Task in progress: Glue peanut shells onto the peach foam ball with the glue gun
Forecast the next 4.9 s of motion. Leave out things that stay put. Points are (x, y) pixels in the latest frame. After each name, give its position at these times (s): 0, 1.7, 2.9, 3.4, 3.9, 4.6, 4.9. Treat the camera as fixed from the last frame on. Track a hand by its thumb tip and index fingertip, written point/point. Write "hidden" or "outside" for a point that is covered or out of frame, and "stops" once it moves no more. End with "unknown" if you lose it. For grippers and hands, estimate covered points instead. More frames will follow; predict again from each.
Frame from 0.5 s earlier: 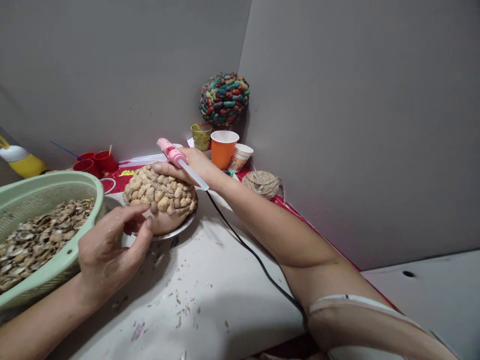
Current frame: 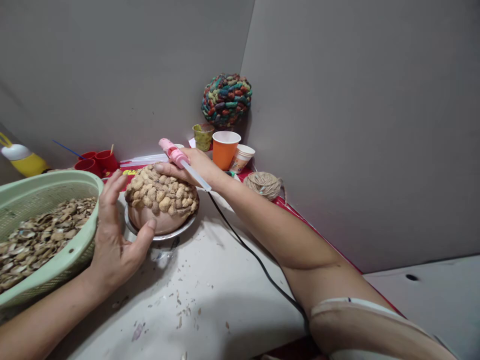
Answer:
pink hot glue gun: (173, 153) hidden (158, 181) (179, 145) (251, 135) (219, 278) (218, 294)
peach foam ball partly covered in shells: (162, 198) (161, 198) (147, 202) (158, 201) stops

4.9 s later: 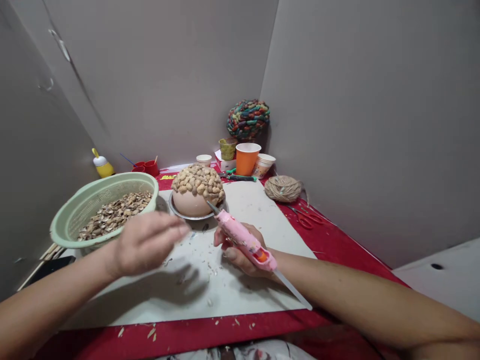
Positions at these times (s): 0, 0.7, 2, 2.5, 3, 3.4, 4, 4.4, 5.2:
pink hot glue gun: (244, 239) (247, 242) (255, 233) (252, 236) (247, 224) (228, 221) (228, 223) (222, 224) (227, 217)
peanut shell: hidden hidden hidden (121, 194) (182, 216) (211, 226) (213, 231) (210, 230) (213, 233)
left hand: (174, 245)/(188, 238) (122, 199)/(121, 197) (134, 212)/(134, 212) (125, 196)/(117, 191) (185, 221)/(180, 212) (216, 229)/(208, 206) (214, 235)/(203, 212) (213, 235)/(201, 210) (213, 235)/(205, 211)
right hand: (223, 252)/(219, 246) (226, 254)/(220, 246) (232, 251)/(226, 240) (227, 248)/(224, 238) (220, 232)/(224, 235) (212, 231)/(220, 228) (212, 233)/(222, 234) (211, 236)/(222, 235) (214, 232)/(226, 239)

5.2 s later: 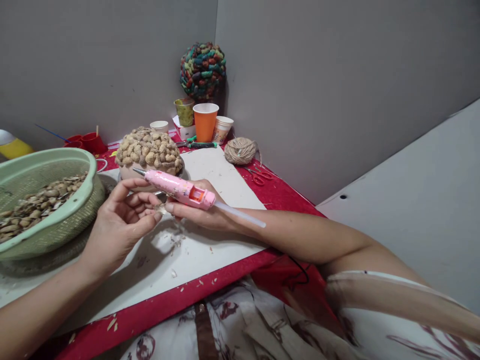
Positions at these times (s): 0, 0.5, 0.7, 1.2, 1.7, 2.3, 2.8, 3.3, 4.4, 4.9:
pink hot glue gun: (179, 189) (179, 199) (180, 196) (177, 200) (181, 186) (183, 183) (180, 187) (180, 188) (188, 182) (181, 184)
peanut shell: (163, 210) (159, 210) (159, 207) (160, 210) (162, 210) (161, 210) (161, 205) (163, 201) (153, 200) (170, 212)
left hand: (162, 212)/(150, 187) (160, 213)/(142, 191) (161, 213)/(141, 198) (165, 217)/(145, 200) (165, 214)/(142, 203) (163, 215)/(139, 206) (159, 207)/(141, 199) (166, 211)/(143, 195) (160, 205)/(151, 200) (176, 213)/(167, 212)
right hand: (165, 209)/(180, 213) (162, 217)/(173, 214) (164, 212)/(173, 211) (162, 218)/(171, 212) (158, 211)/(167, 209) (154, 210)/(164, 209) (162, 206)/(173, 209) (164, 206)/(177, 208) (168, 203)/(175, 203) (164, 202)/(181, 205)

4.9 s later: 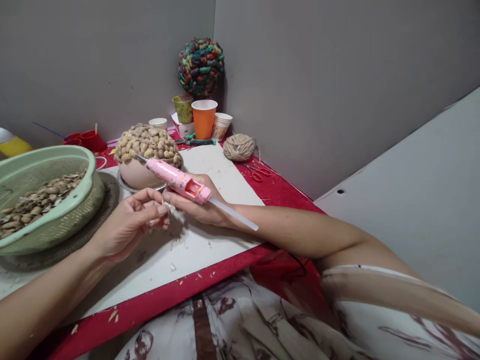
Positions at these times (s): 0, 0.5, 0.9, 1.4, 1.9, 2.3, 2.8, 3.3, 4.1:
pink hot glue gun: (178, 180) (217, 132) (186, 177) (183, 181) (181, 182) (179, 180) (179, 181) (179, 183) hidden
peanut shell: (167, 207) (191, 156) (169, 203) (164, 208) (165, 208) (165, 208) (158, 198) (159, 198) (146, 187)
left hand: (173, 208)/(165, 207) (99, 165)/(95, 171) (163, 203)/(157, 203) (164, 208)/(156, 207) (168, 208)/(154, 204) (167, 209)/(153, 205) (160, 199)/(150, 195) (158, 204)/(151, 198) (145, 186)/(132, 181)
right hand: (161, 198)/(179, 200) (187, 142)/(193, 149) (160, 193)/(176, 198) (158, 199)/(175, 204) stops

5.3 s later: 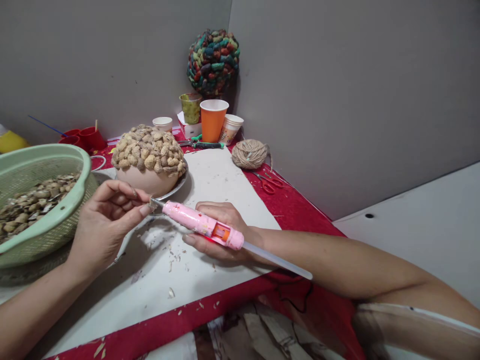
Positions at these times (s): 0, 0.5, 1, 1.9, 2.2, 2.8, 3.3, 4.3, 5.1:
peanut shell: (154, 206) (155, 204) (154, 204) (148, 199) (148, 198) (145, 196) (147, 197) (152, 199) (147, 198)
left hand: (153, 206)/(133, 197) (153, 206)/(134, 198) (154, 205)/(137, 194) (146, 202)/(132, 189) (147, 203)/(130, 189) (143, 202)/(125, 187) (147, 202)/(126, 188) (151, 204)/(133, 191) (145, 202)/(125, 191)

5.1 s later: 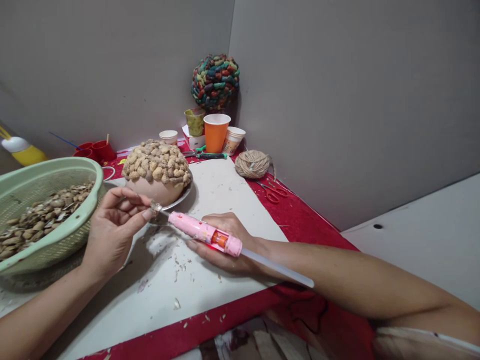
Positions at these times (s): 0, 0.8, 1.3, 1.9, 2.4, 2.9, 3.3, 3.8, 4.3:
pink hot glue gun: (203, 233) (206, 230) (190, 182) (173, 133) (171, 139) (171, 142) (169, 141) (168, 143) (168, 145)
peanut shell: (156, 207) (150, 204) (130, 192) (135, 189) (137, 184) (139, 184) (140, 186) (141, 187) (139, 183)
left hand: (154, 211)/(136, 201) (150, 207)/(128, 195) (128, 193)/(105, 183) (137, 189)/(122, 189) (138, 187)/(127, 187) (139, 186)/(135, 184) (140, 190)/(135, 183) (141, 189)/(137, 191) (142, 186)/(141, 194)

